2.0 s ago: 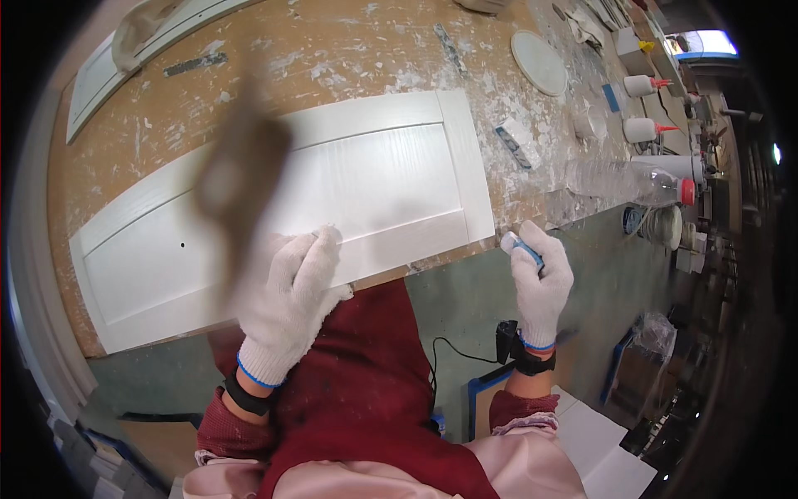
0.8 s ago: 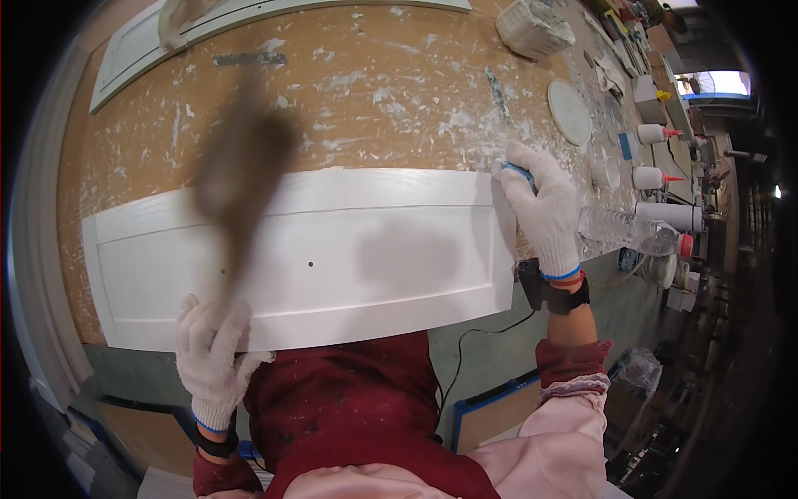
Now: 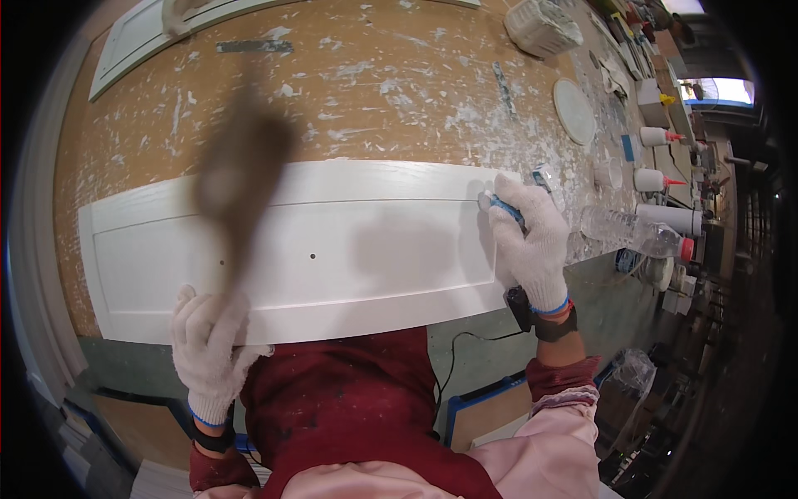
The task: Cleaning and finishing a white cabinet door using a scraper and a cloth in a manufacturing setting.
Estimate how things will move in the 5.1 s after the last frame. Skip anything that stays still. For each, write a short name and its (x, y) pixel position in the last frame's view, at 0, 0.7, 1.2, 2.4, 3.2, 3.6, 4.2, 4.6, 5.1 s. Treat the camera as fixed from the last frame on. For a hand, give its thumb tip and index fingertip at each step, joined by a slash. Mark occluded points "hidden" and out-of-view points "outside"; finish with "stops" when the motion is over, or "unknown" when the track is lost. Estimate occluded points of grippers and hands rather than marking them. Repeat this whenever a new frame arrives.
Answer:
white cabinet door: (297, 249) (298, 251) (233, 236) (191, 249) (193, 256) (196, 255) (202, 262) (211, 281) (209, 278)
small blue scraper: (501, 206) (530, 207) (550, 192) (97, 193) (100, 212) (104, 227) (115, 296) (124, 335) (123, 341)
left hand: (273, 352)/(232, 297) (273, 350)/(234, 297) (279, 331)/(251, 285) (251, 331)/(236, 315) (248, 335)/(235, 321) (250, 331)/(241, 319) (253, 324)/(248, 309) (250, 318)/(243, 303) (257, 323)/(245, 299)
right hand: (490, 208)/(496, 186) (516, 211)/(526, 185) (548, 200)/(548, 173) (99, 209)/(107, 189) (103, 224)/(107, 204) (107, 236)/(108, 216) (121, 307)/(116, 278) (137, 337)/(117, 325) (139, 338)/(117, 339)

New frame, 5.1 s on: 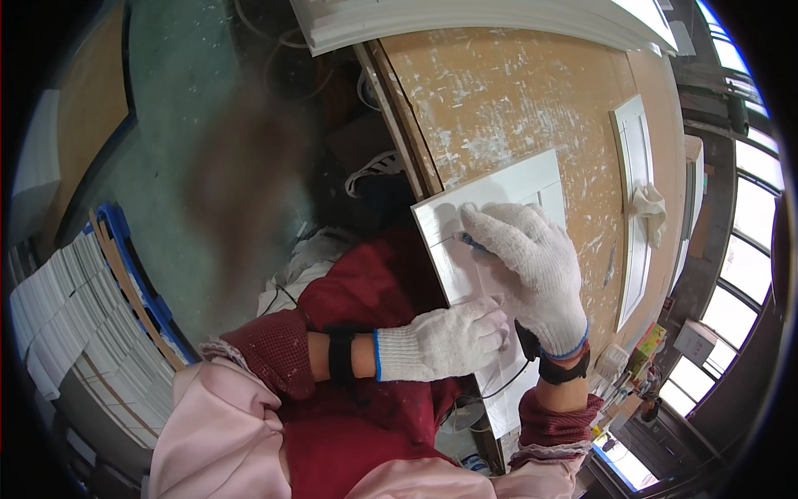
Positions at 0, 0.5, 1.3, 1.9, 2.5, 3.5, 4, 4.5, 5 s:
white cabinet door: (474, 277) (467, 281) (529, 223) (517, 291) (513, 283) (488, 257) (489, 250) (483, 249) (471, 245)
small blue scraper: (474, 242) (452, 230) (424, 214) (604, 252) (608, 257) stops
cream wiping cloth: (650, 211) (650, 211) (650, 211) (650, 211) (651, 226) (602, 220) (563, 172) (606, 248) (580, 244)
left hand: (478, 348)/(493, 334) (480, 348)/(487, 337) (482, 344)/(480, 334) (463, 341)/(492, 335) (453, 333)/(490, 312) (480, 330)/(508, 320) stops
right hand: (476, 265)/(462, 219) (470, 252)/(435, 194) (427, 219)/(416, 177) (605, 253)/(603, 239) (625, 190)/(643, 181) (523, 162)/(524, 154) (563, 163)/(552, 139) (541, 187)/(535, 172) (524, 148)/(522, 151)

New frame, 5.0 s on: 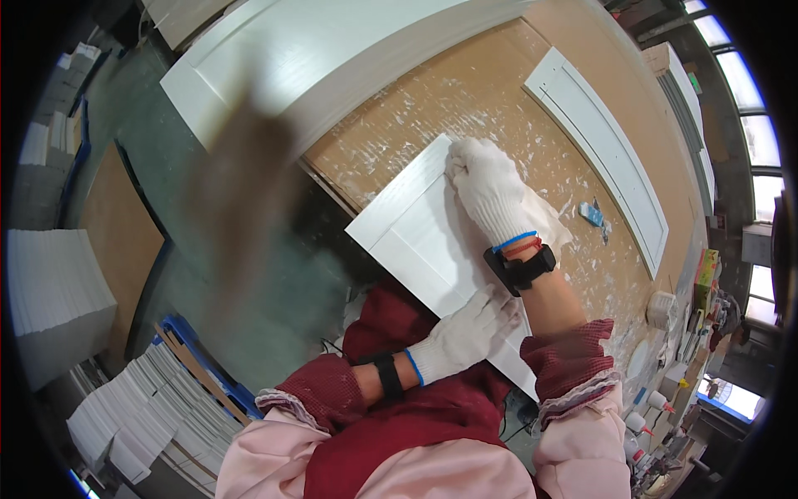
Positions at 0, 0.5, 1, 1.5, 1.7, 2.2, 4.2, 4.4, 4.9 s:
white cabinet door: (455, 259) (460, 256) (456, 264) (490, 198) (490, 194) (496, 191) (481, 276) stops
cream wiping cloth: (541, 218) (539, 220) (525, 223) (500, 246) (504, 244) (503, 243) (523, 413) (536, 403) (507, 430)
left hand: (488, 329)/(508, 312) (491, 325)/(499, 308) (494, 329)/(501, 315) (502, 334)/(510, 300) (500, 330)/(510, 301) (502, 335)/(509, 311) (502, 398)/(526, 359) (517, 422)/(530, 400) (497, 445)/(503, 422)
right hand: (452, 165)/(456, 168) (450, 171)/(455, 172) (428, 210)/(427, 207) (398, 227)/(399, 222) (401, 224)/(405, 222) (393, 216)/(399, 210) (574, 388)/(573, 373) (561, 395)/(568, 380) (492, 423)/(516, 413)

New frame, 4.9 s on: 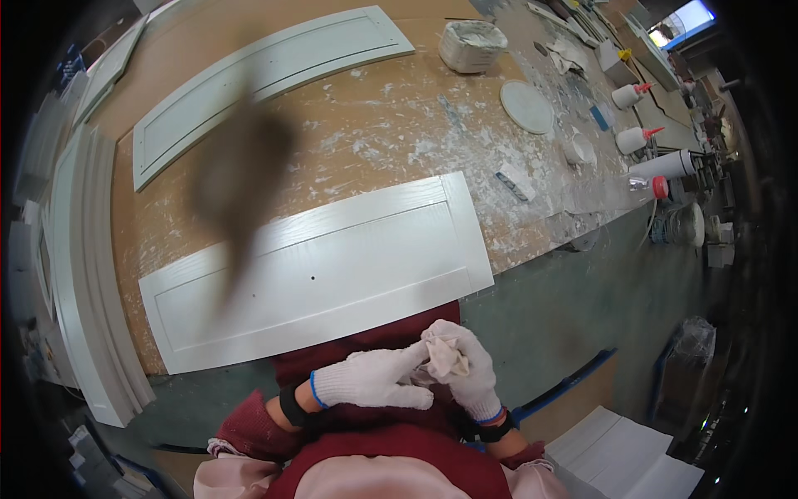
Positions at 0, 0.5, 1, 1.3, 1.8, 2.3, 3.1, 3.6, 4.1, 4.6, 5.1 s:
white cabinet door: (312, 272) (343, 287) (362, 280) (376, 277) (378, 272) (374, 292) (371, 288) (365, 291) (349, 277) (345, 275) (340, 276)
cream wiping cloth: (444, 357) (487, 286) (468, 263) (473, 259) (468, 284) (458, 284) (478, 319) (481, 323) (442, 295) (466, 316) (502, 309)
left hand: (424, 395)/(426, 357) (376, 220)/(369, 187) (389, 205)/(380, 192) (393, 202)/(384, 190) (395, 200)/(384, 188) (397, 198)/(387, 186) (400, 196)/(390, 184) (396, 196)/(384, 182) (389, 201)/(377, 187) (391, 201)/(377, 186) (384, 206)/(374, 193)
right hand: (424, 364)/(435, 331) (485, 285)/(483, 270) (466, 263)/(463, 254) (466, 260)/(468, 253) (462, 281)/(465, 272) (459, 272)/(463, 268) (468, 270)/(464, 273) (477, 274)/(476, 274) (451, 273)/(452, 278) (460, 270)/(460, 273) (494, 268)/(500, 269)

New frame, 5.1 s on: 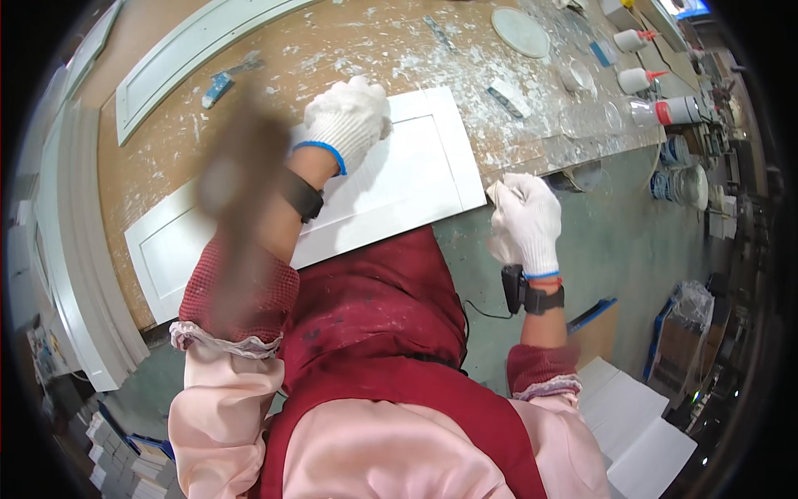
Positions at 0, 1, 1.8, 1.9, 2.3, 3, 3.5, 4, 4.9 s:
white cabinet door: (330, 206) (332, 215) (343, 228) (339, 232) (340, 231) (336, 225) (296, 198) (263, 184) (247, 187)
cream wiping cloth: (501, 232) (475, 200) (435, 222) (436, 231) (445, 248) (453, 250) (481, 272) (472, 271) (432, 200)
left hand: (370, 121)/(359, 109) (375, 132)/(362, 121) (378, 127)/(367, 115) (378, 127)/(367, 115) (377, 124)/(367, 111) (374, 125)/(363, 112) (379, 240)/(388, 186) (328, 230)/(328, 189) (322, 247)/(305, 203)
right hand: (491, 187)/(498, 189) (450, 165)/(454, 158) (438, 212)/(437, 210) (439, 212)/(437, 209) (430, 206)/(432, 213) (442, 202)/(446, 202) (494, 225)/(493, 218) (484, 227)/(481, 220) (423, 183)/(419, 167)

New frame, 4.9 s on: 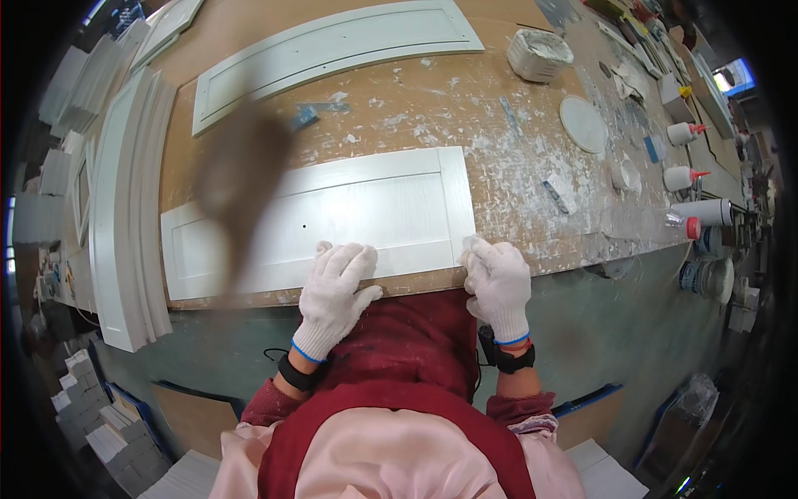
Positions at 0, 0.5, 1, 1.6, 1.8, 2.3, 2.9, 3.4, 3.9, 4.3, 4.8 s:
white cabinet door: (314, 221) (311, 239) (315, 249) stops
cream wiping cloth: (474, 274) (496, 297) (489, 209) (462, 210) (465, 226) (464, 228) (449, 220) (460, 221) (462, 234) (489, 236) (484, 220)
left hand: (368, 292)/(363, 251) (376, 304)/(378, 260) (380, 318)/(380, 275) stops
right hand: (469, 258)/(469, 243) (487, 267)/(489, 257) (470, 171)/(479, 172) (448, 193)/(456, 191) (450, 195)/(460, 194) (446, 197)/(453, 189) (439, 206)/(446, 199) (444, 205)/(452, 197) (435, 208)/(445, 200) (467, 201)/(477, 195) (463, 193)/(471, 185)

